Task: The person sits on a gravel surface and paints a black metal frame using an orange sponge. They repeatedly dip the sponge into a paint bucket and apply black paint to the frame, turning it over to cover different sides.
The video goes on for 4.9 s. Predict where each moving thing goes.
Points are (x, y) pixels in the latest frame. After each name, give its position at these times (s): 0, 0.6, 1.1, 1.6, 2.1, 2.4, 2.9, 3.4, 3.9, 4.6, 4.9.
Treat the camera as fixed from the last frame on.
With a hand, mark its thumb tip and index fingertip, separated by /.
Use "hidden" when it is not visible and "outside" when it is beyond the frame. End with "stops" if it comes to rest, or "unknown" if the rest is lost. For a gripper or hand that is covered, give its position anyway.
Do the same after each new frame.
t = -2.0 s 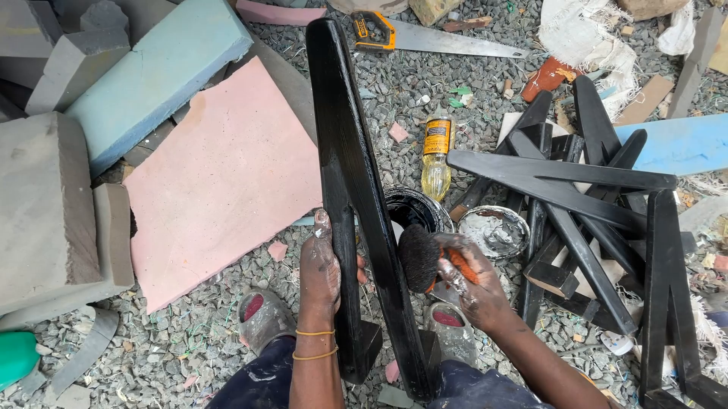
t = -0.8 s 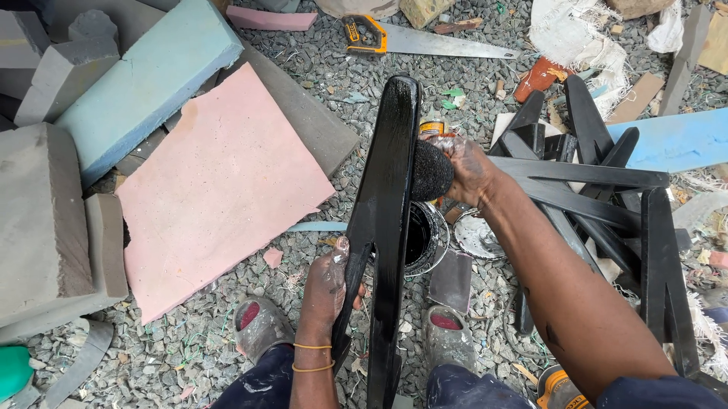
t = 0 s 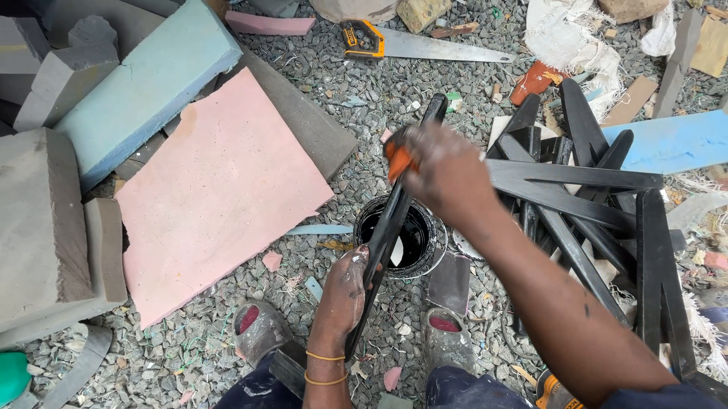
black V-shaped frame: (392, 218) (388, 182) (344, 183) (334, 194) (345, 197) (343, 193) (338, 192) (326, 181) (334, 180) (381, 184) (390, 181)
orange sponge with black painted face: (399, 155) (396, 235) (381, 235) (381, 243) (379, 232) (382, 240) (382, 248) (392, 258) (410, 238) (401, 270) (405, 236)
left hand: (365, 248)/(383, 270) (354, 246)/(363, 240) (332, 242)/(343, 235) (320, 244)/(333, 250) (326, 244)/(342, 256) (328, 247)/(344, 253) (342, 252)/(343, 257) (323, 237)/(339, 252) (322, 236)/(332, 238) (362, 230)/(366, 250) (368, 230)/(372, 251)
right hand: (408, 168)/(410, 129) (399, 240)/(397, 228) (393, 238)/(396, 236) (388, 236)/(393, 236) (388, 230)/(386, 230) (392, 241)/(393, 236) (382, 230)/(386, 241) (382, 252)/(388, 260) (403, 222)/(407, 223) (424, 276)/(408, 264) (423, 254)/(405, 231)

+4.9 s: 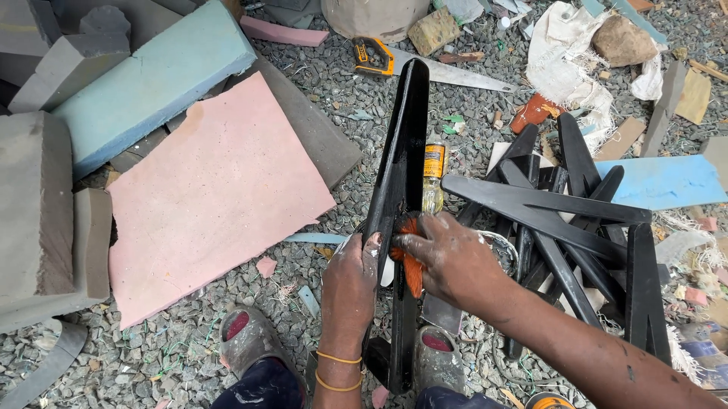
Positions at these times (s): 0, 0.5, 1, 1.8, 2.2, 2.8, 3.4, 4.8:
black V-shaped frame: (398, 193) (416, 214) (403, 201) (391, 203) (353, 184) (354, 187) (299, 116) (376, 197)
orange sponge with black painted face: (407, 248) (443, 160) (416, 247) (438, 149) (410, 272) (401, 232) (414, 299) (430, 263)
left hand: (374, 239)/(375, 260) (389, 256)/(382, 275) (369, 247)/(366, 272) (357, 251)/(362, 271) (333, 243)/(339, 266) (334, 242)/(342, 267) (274, 191)/(293, 218) (346, 219)/(348, 249)
right hand: (424, 267)/(408, 242) (465, 162)/(442, 145) (419, 254)/(407, 241) (453, 136)/(437, 135) (415, 264)/(407, 262) (405, 215)/(400, 226) (436, 298)/(425, 284) (440, 268)/(421, 264)

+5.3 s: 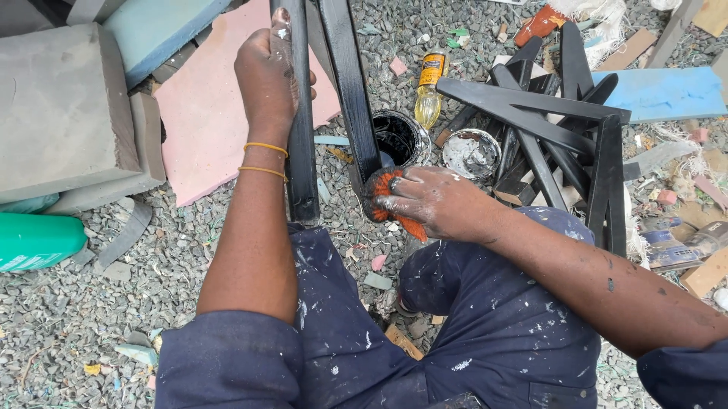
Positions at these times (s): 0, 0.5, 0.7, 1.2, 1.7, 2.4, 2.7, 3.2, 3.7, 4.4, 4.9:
black V-shaped frame: (330, 23) (385, 3) (404, 21) (425, 62) (386, 13) outside outside (381, 6) (383, 8) outside outside
orange sponge with black painted face: (387, 195) (440, 27) outside outside (397, 133) (398, 204) (408, 125) (392, 52) (371, 187) (372, 138) (371, 207)
left hand: (279, 18)/(297, 51) (341, 49)/(345, 84) (357, 68)/(358, 98) (371, 88)/(358, 122) (340, 56)/(345, 93) (283, 20)/(301, 52) (317, 35)/(325, 62) (362, 63)/(359, 86) (365, 53)/(357, 78) (358, 48)/(356, 77) (327, 33)/(336, 58)
right hand: (417, 213)/(384, 197) (445, 43)/(452, 9) outside outside (399, 140)/(392, 122) (414, 195)/(392, 178) (426, 121)/(420, 102) (418, 76)/(396, 41) (379, 171)/(363, 170) (388, 127)/(381, 119) (387, 208)/(377, 198)

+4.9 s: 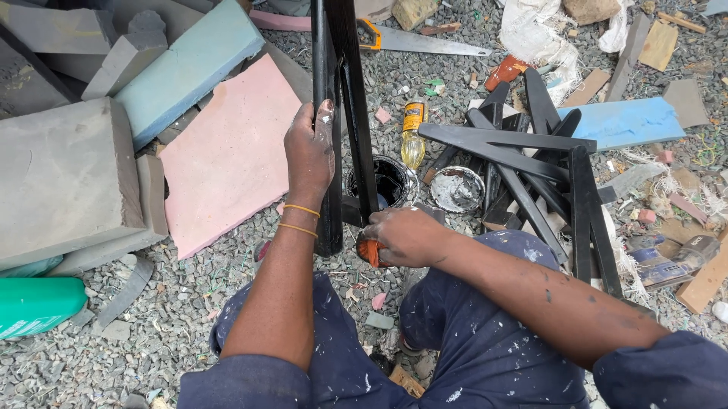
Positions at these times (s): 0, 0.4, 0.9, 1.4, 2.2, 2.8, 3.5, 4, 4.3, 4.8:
black V-shaped frame: (338, 62) (350, 63) (387, 98) (387, 111) (385, 115) (384, 145) (352, 62) (332, 56) (307, 75) (328, 81)
orange sponge with black painted face: (370, 248) (389, 117) (408, 26) (408, 56) (421, 67) (412, 100) (384, 210) (365, 174) (370, 251) (385, 151)
left hand: (324, 103)/(332, 122) (323, 109)/(343, 120) (361, 133)/(374, 134) (363, 140)/(376, 141) (364, 138)/(372, 128) (349, 133)/(389, 134) (332, 113)/(348, 103) (318, 109)/(329, 98) (301, 101)/(307, 89) (308, 108)/(335, 104)
right hand: (385, 247)/(375, 239) (403, 108)/(398, 105) (415, 22)/outside (414, 52)/(412, 26) (428, 68)/(425, 55) (420, 98)/(422, 75) (398, 204)/(386, 199) (373, 165)/(371, 156) (373, 247)/(371, 225) (392, 153)/(390, 134)

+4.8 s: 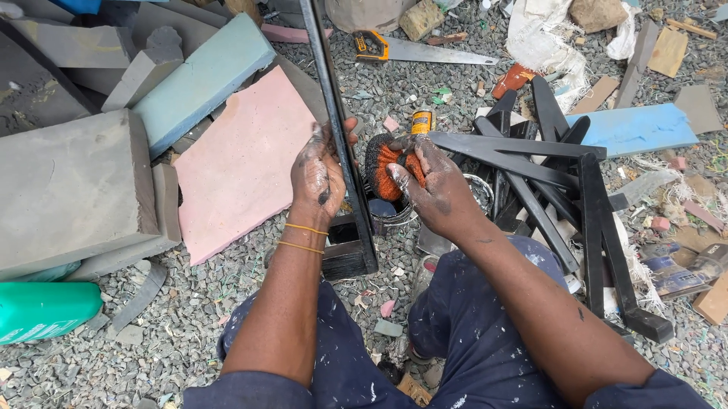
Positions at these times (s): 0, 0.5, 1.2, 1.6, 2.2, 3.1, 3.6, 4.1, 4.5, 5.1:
black V-shaped frame: (332, 97) (331, 106) (312, 98) (327, 84) (368, 79) (385, 65) (389, 109) (381, 144) (379, 148) (379, 154)
orange sponge with black painted face: (388, 167) (381, 265) (383, 283) (385, 270) (403, 259) (419, 248) (432, 166) (411, 174) (386, 198) (391, 202)
left hand: (312, 124)/(339, 119) (329, 132)/(329, 118) (321, 130)/(316, 113) (350, 141)/(332, 116) (331, 194)/(284, 177) (328, 222)/(317, 231) (319, 236)/(310, 238) (301, 262)/(306, 251) (298, 237)/(299, 247) (292, 242)/(295, 250)
right hand: (395, 169)/(393, 150) (390, 272)/(378, 248) (374, 238)/(374, 257) (377, 244)/(378, 247) (384, 238)/(380, 237) (408, 214)/(410, 224) (447, 156)/(446, 157) (413, 176)/(418, 168) (383, 195)/(380, 195) (388, 190)/(385, 198)

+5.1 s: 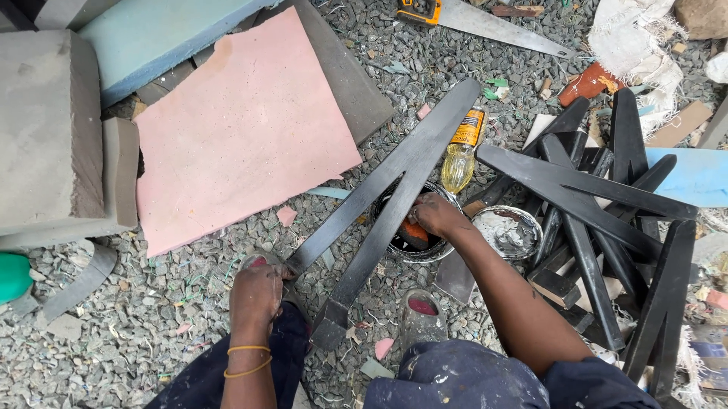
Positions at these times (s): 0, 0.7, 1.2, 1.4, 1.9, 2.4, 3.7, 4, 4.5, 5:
black V-shaped frame: (409, 165) (412, 163) (437, 188) (434, 190) (444, 200) (436, 188) (436, 189) (435, 192) (434, 191) (440, 196)
orange sponge with black painted face: (414, 234) (420, 262) (459, 252) (452, 245) (449, 234) (432, 231) (432, 208) (482, 140) (372, 224) (513, 115)
left hand: (278, 271)/(280, 277) (283, 268)/(289, 268) (320, 268)/(316, 276) (321, 263)/(317, 275) (385, 316)/(341, 304) (371, 337)/(350, 311) (384, 290)/(384, 281) (391, 289)/(390, 277) (389, 288)/(382, 279) (391, 290)/(383, 269)
right hand: (413, 219)/(407, 226) (411, 249)/(417, 247) (475, 248)/(469, 241) (470, 242)/(464, 242) (471, 228)/(464, 227) (427, 237)/(449, 217) (443, 221)/(438, 202) (490, 143)/(490, 132) (375, 225)/(393, 242) (527, 118)/(524, 101)

